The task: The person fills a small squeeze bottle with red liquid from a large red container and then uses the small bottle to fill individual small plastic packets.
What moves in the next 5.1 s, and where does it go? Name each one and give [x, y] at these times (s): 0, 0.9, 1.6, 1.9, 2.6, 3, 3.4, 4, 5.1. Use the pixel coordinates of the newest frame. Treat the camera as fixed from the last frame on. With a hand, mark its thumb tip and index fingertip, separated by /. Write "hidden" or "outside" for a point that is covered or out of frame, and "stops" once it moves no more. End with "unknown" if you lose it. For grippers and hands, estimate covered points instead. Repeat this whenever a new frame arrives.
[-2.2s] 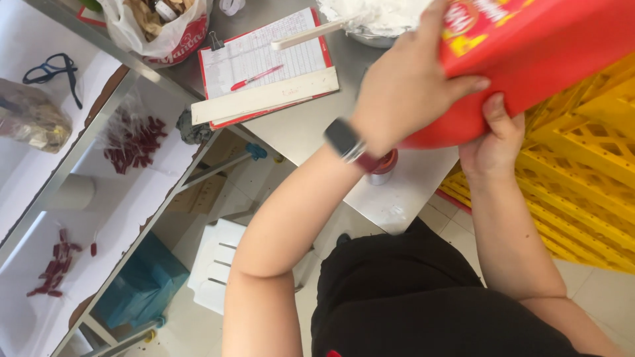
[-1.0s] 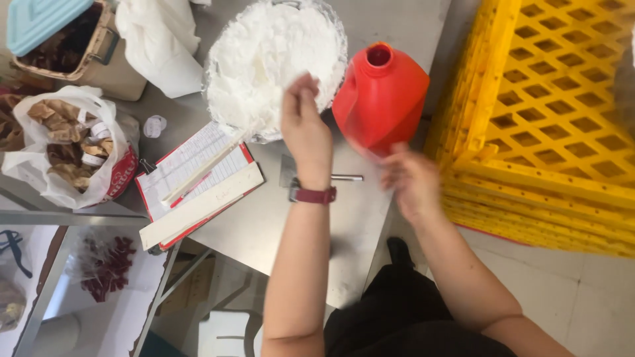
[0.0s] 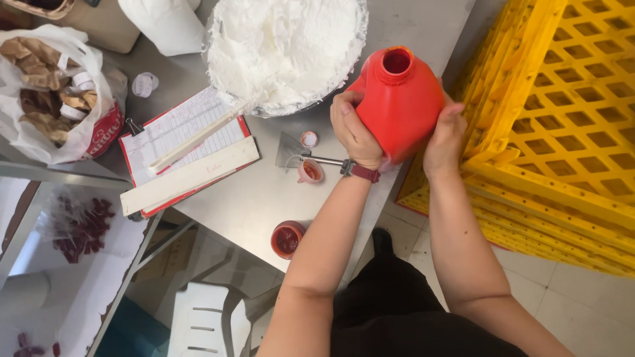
large red plastic jug: [397, 104] [339, 184] [339, 184] [339, 184] [422, 19] [414, 76] [414, 76] hidden hidden
white jug cap: [309, 139] hidden [383, 112] [384, 96] hidden hidden hidden hidden hidden
small squeeze bottle: [288, 239] [288, 239] [288, 239] [288, 239] [288, 239] [320, 308] outside outside outside
pink nozzle lid: [311, 172] [311, 172] [311, 172] [311, 172] [311, 172] [329, 217] outside outside outside
left hand: [347, 105]/[364, 103] [163, 345]/[154, 336] [188, 327]/[189, 318] [206, 314]/[207, 306] [294, 327]/[268, 302] [337, 327]/[295, 296] outside outside outside
right hand: [458, 109]/[430, 80] [312, 166]/[318, 154] [381, 129]/[385, 114] [361, 174]/[434, 116] [413, 35]/[442, 16] [321, 251]/[299, 237] outside outside outside

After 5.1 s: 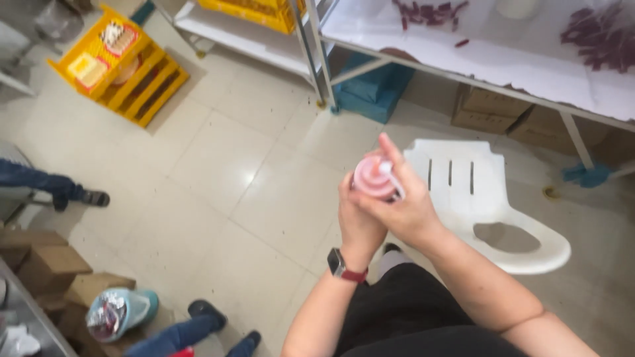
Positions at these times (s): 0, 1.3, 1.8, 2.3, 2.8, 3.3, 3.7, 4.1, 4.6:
small squeeze bottle: [373, 185] [407, 64] [457, 93] [542, 67] stops
pink nozzle lid: [375, 176] [409, 41] [458, 81] [571, 42] [563, 44] stops
small plastic packet: [461, 44] [461, 44] [461, 44] [461, 44] [461, 44] [461, 44] [466, 65] [462, 105] [495, 107]
left hand: [399, 190]/[361, 167] [421, 81]/[413, 67] [471, 98]/[456, 84] [466, 130]/[461, 119] [423, 176]/[414, 177] [416, 171]/[411, 173] [442, 133]/[444, 135] [455, 114]/[458, 110] [485, 111]/[484, 108]
right hand: [354, 194]/[382, 134] [393, 66]/[425, 27] [444, 104]/[459, 68] [551, 51]/[574, 50] [539, 69]/[578, 48] [498, 64]/[500, 63] [490, 66]/[485, 58] [467, 110]/[469, 106] [494, 102]/[493, 100]

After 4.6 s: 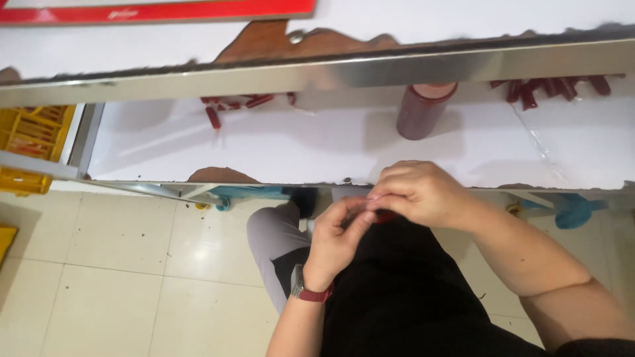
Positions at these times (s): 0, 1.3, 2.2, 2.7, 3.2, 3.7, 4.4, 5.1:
small squeeze bottle: [422, 112] [428, 143] [380, 103] hidden hidden hidden hidden hidden
pink nozzle lid: [434, 89] [394, 148] [373, 122] hidden hidden hidden hidden hidden
small plastic packet: [380, 213] [305, 174] [360, 173] [397, 162] [390, 145] [394, 140] [407, 129] hidden
left hand: [371, 212]/[368, 203] [328, 197]/[325, 188] [362, 142]/[342, 116] [376, 113]/[378, 103] [369, 118]/[368, 124] [370, 110]/[371, 107] [387, 100]/[395, 95] [263, 97]/[257, 102]
right hand: [374, 204]/[372, 199] [476, 101]/[446, 120] [389, 70]/[399, 57] [407, 61]/[410, 59] [412, 57]/[414, 59] [415, 55]/[415, 59] [432, 50]/[429, 57] [579, 86]/[542, 86]

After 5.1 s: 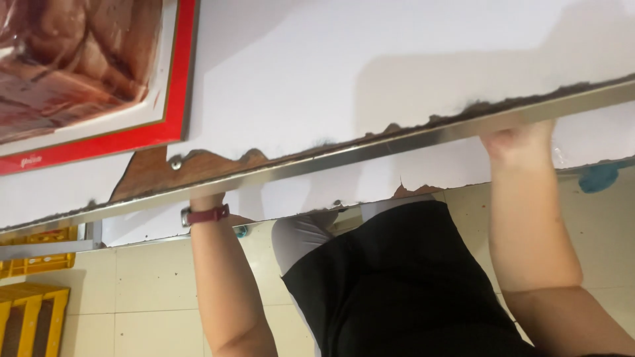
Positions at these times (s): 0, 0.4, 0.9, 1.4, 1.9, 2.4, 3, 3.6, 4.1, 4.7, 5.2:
small squeeze bottle: hidden [604, 148] [602, 178] [588, 177] [602, 167] outside [443, 123] [449, 151] [482, 106] hidden hidden
pink nozzle lid: hidden [567, 161] [554, 199] [546, 197] [551, 213] [600, 209] [406, 159] [416, 165] [436, 154] hidden hidden
small plastic packet: hidden hidden hidden hidden hidden [465, 146] [355, 224] [383, 214] [400, 189] [390, 169] [379, 139]
left hand: [232, 147]/[228, 151] [326, 116]/[317, 116] [393, 118]/[385, 117] [366, 113]/[364, 112] [404, 115]/[402, 114] [432, 113]/[433, 106] [353, 202]/[354, 194] [384, 197]/[379, 188] [405, 185]/[401, 173] [382, 128]/[372, 116] [366, 122]/[366, 119]
right hand: [548, 65]/[509, 71] outside/[587, 84] outside/[584, 119] outside/[572, 120] outside/[591, 141] outside/[625, 135] [488, 90]/[460, 65] [488, 89]/[479, 81] [509, 87]/[515, 46] [395, 74]/[393, 79] [393, 76]/[392, 83]

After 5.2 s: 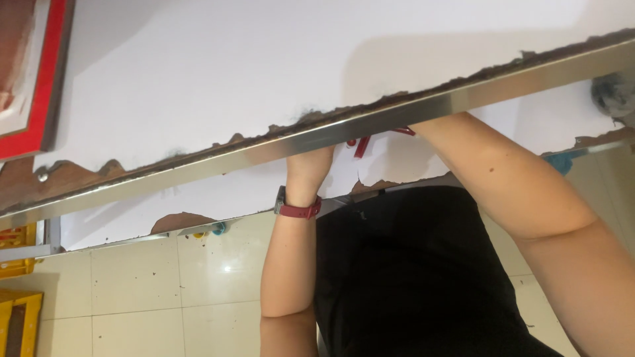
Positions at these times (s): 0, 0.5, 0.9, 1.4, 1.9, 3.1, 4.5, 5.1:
pink nozzle lid: hidden hidden [359, 117] [353, 116] [358, 114] [502, 144] hidden hidden
small plastic packet: [351, 143] [349, 148] [354, 150] [356, 148] [357, 149] hidden hidden [223, 180]
left hand: [337, 125]/[337, 123] [350, 122]/[349, 119] [354, 125]/[353, 117] [354, 128]/[353, 116] [354, 126]/[354, 115] [288, 142]/[286, 134] [374, 136]/[370, 124] [370, 131]/[367, 130]
right hand: [364, 78]/[364, 84] [361, 74]/[361, 83] [362, 74]/[363, 78] [367, 70]/[366, 75] [367, 66]/[366, 71] outside/[546, 28] [507, 65]/[484, 57] [469, 50]/[463, 51]

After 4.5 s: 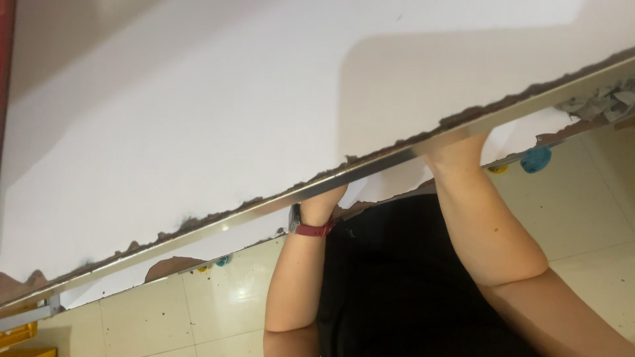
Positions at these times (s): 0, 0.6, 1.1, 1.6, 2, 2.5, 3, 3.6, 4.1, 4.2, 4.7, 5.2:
small squeeze bottle: hidden hidden [429, 135] [377, 147] [443, 127] [444, 135] [390, 141] [376, 128] [364, 124] [364, 123] [370, 120] [378, 113]
pink nozzle lid: hidden hidden [389, 152] [358, 157] [395, 148] [381, 169] [355, 166] [363, 138] [357, 136] [358, 136] [364, 133] [368, 127]
small plastic packet: hidden hidden [355, 166] [341, 166] [353, 175] [355, 184] [340, 177] [343, 174] [344, 171] stops
left hand: [354, 152]/[348, 140] [349, 146]/[347, 145] [358, 171]/[351, 156] [354, 163]/[350, 147] [351, 183]/[334, 158] [359, 189]/[334, 161] [362, 175]/[339, 143] [360, 150]/[352, 143] [359, 144]/[349, 126] [359, 144]/[349, 125] [362, 144]/[359, 127] [364, 140]/[363, 127]
right hand: [466, 73]/[445, 67] [432, 60]/[427, 61] [473, 90]/[465, 70] [385, 103]/[399, 99] [492, 87]/[479, 64] [476, 122]/[475, 64] [389, 124]/[420, 82] [385, 80]/[386, 85] [371, 77]/[371, 80] [370, 74]/[371, 78] [383, 65]/[387, 64] [403, 49]/[402, 50]

